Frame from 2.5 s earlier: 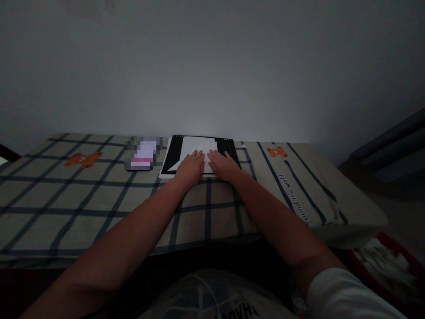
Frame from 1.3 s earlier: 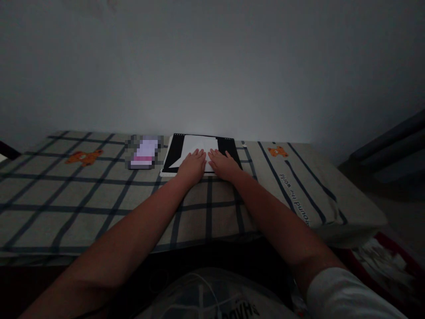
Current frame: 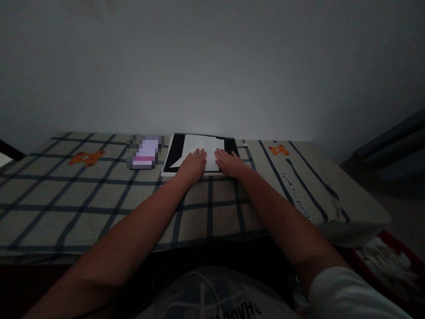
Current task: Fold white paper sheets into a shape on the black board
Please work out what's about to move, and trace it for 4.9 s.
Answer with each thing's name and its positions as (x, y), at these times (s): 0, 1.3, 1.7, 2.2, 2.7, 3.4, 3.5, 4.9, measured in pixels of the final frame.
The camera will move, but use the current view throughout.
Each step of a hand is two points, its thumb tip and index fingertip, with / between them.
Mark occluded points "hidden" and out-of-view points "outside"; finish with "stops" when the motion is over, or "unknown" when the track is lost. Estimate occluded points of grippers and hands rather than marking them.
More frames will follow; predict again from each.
left hand: (205, 161)/(206, 154) (209, 150)/(205, 138) (206, 148)/(201, 138) (203, 144)/(204, 144) (203, 145)/(201, 147) (200, 143)/(199, 143) (200, 143)/(200, 143) (202, 147)/(201, 150)
right hand: (216, 162)/(213, 153) (215, 142)/(213, 143) (214, 143)/(214, 146) (217, 143)/(216, 145) (217, 143)/(216, 146) (218, 143)/(217, 148) stops

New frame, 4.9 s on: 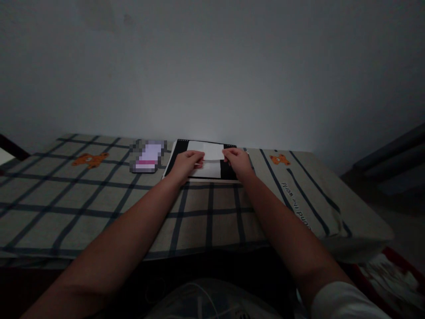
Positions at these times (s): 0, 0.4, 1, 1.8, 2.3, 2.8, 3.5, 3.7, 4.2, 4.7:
left hand: (204, 154)/(203, 156) (207, 153)/(206, 153) (213, 157)/(208, 158) stops
right hand: (222, 150)/(222, 154) (220, 152)/(220, 155) (213, 156)/(213, 161) (214, 156)/(215, 161) (214, 157)/(215, 162) (214, 156)/(215, 161) (214, 158)/(214, 158) stops

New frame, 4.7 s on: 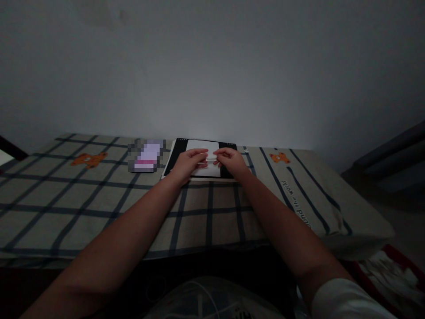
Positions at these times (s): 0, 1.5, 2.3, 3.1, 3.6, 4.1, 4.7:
left hand: (209, 155)/(208, 152) (209, 157)/(208, 159) (209, 159)/(209, 163) (208, 156)/(209, 157) (209, 162)/(210, 166) (207, 164)/(208, 166) (209, 158)/(206, 159)
right hand: (216, 156)/(214, 155) (213, 158)/(212, 159) (213, 156)/(214, 162) (212, 160)/(212, 162) (213, 166)/(212, 168) (211, 168)/(212, 170) (212, 162)/(212, 163)

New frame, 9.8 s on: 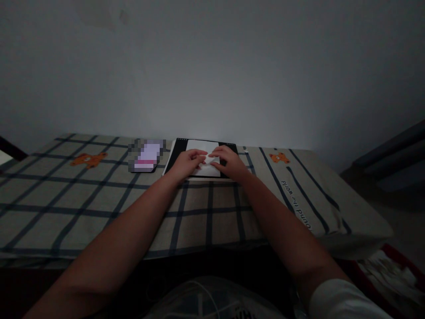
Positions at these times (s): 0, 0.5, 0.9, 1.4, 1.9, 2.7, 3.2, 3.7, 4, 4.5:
white paper sheet: (209, 159) (233, 146) (241, 154) stops
white paper sheet: (204, 148) (204, 148) (204, 148) (204, 148) (204, 148) (204, 148) (204, 148) (204, 148) (206, 158) (208, 155)
left hand: (207, 157)/(207, 156) (206, 160)/(207, 157) (204, 166)/(201, 158) (205, 168)/(201, 156) (204, 165)/(203, 156) (203, 166)/(203, 157) (206, 167)/(204, 157) (209, 172)/(205, 159) (208, 168)/(205, 159) (203, 159)/(205, 157)
right hand: (211, 163)/(208, 158) (236, 148)/(234, 150) (244, 156)/(242, 157) (231, 153)/(228, 150) (210, 174)/(207, 167) (211, 173)/(209, 168) (212, 169)/(210, 169) (211, 170)/(210, 168) (211, 171)/(210, 170) (215, 157)/(213, 155)

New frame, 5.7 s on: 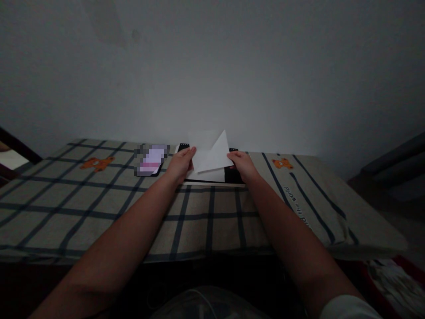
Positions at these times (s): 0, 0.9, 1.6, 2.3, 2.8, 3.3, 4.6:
white paper sheet: (210, 152) (211, 166) (210, 163) (211, 167) (211, 168) (211, 168) (213, 173)
left hand: (197, 148)/(200, 154) (209, 159)/(213, 162) (211, 162)/(210, 158) (207, 154)/(204, 161) (208, 156)/(203, 162) (209, 157)/(205, 161) (209, 159)/(203, 163)
right hand: (227, 155)/(226, 156) (224, 159)/(222, 157) (215, 159)/(217, 164) (216, 164)/(218, 166) (217, 164)/(218, 167) (217, 163)/(220, 168) (219, 158)/(219, 160)

